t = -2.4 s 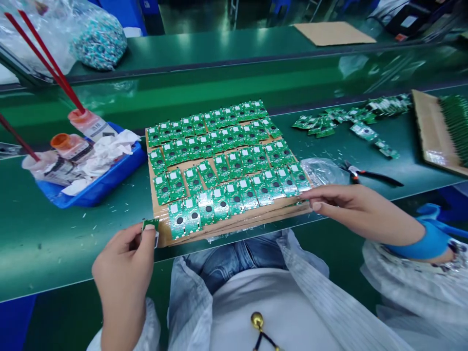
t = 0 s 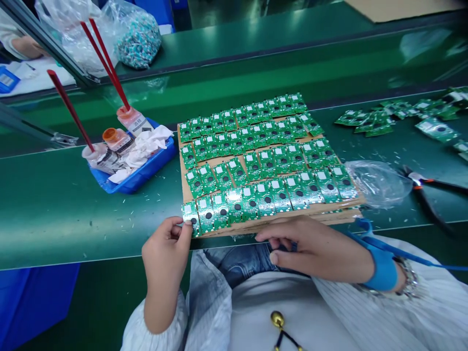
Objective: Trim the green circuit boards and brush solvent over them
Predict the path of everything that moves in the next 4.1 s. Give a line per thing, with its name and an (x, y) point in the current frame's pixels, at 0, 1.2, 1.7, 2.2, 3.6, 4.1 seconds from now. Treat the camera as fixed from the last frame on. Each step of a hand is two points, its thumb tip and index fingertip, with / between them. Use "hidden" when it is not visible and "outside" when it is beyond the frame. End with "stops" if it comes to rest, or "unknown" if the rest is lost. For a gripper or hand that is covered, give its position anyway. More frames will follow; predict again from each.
red-handled brush: (71, 110) (71, 110) (71, 110) (71, 110) (71, 110) (74, 124)
left hand: (188, 221)/(184, 224) (197, 188)/(192, 185) (221, 252)/(223, 230) unknown
right hand: (269, 252)/(258, 243) (279, 252)/(263, 240) (282, 253)/(267, 241) (288, 251)/(270, 237) (316, 229)/(298, 231) (57, 134)/(85, 139)

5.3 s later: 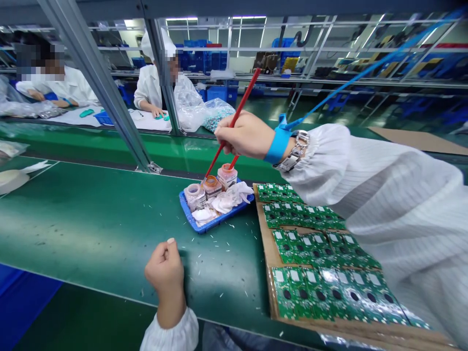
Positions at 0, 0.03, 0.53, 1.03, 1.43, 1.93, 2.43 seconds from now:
red-handled brush: (231, 125) (232, 124) (234, 141) (231, 141) (205, 153) (351, 153) outside
left hand: (170, 241)/(172, 259) (170, 241)/(171, 260) (164, 240)/(168, 250) (165, 241)/(165, 236) (166, 240)/(168, 238) (170, 239)/(171, 236) (257, 302)/(250, 272)
right hand: (216, 136)/(219, 147) (215, 136)/(219, 146) (215, 161)/(217, 167) (215, 147)/(221, 159) (196, 154)/(203, 166) (307, 156)/(314, 175) outside

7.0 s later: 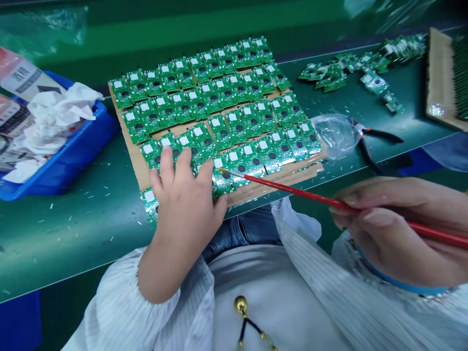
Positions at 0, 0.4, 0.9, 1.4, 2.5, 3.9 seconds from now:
red-handled brush: (347, 208) (349, 215) (362, 209) (375, 215) (427, 210) (460, 178)
left hand: (218, 193)/(209, 166) (223, 190)/(215, 167) (224, 190)/(216, 166) (234, 184)/(226, 160) (245, 177)/(238, 153) (266, 170)/(257, 145)
right hand: (343, 209)/(339, 210) (333, 211)/(330, 222) (369, 217)/(362, 223) (360, 207)/(351, 220) (392, 197)/(392, 214) (439, 174)/(449, 186)

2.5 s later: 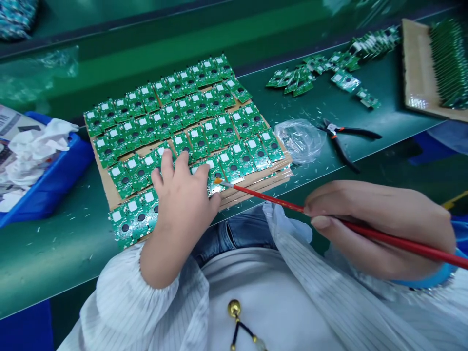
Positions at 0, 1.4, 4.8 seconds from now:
red-handled brush: (344, 223) (382, 188) hidden
left hand: (213, 191)/(205, 168) (232, 181)/(223, 158) (267, 163)/(258, 141)
right hand: (319, 210)/(316, 228) (369, 183)/(371, 196) unknown

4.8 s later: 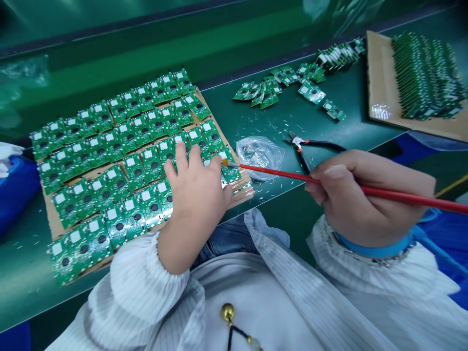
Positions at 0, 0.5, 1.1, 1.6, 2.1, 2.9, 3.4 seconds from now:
red-handled brush: hidden hidden (358, 204) (356, 213) (363, 207) (379, 203) hidden
left hand: (226, 183)/(218, 161) (227, 182)/(219, 163) (227, 182)/(218, 165) (227, 182)/(219, 164) (227, 182)/(218, 164) (226, 185)/(219, 163) (50, 306)/(68, 282)

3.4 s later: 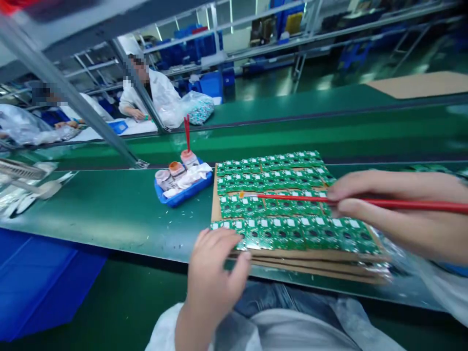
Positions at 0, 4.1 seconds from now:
left hand: (239, 250)/(242, 243) (269, 212)/(250, 188)

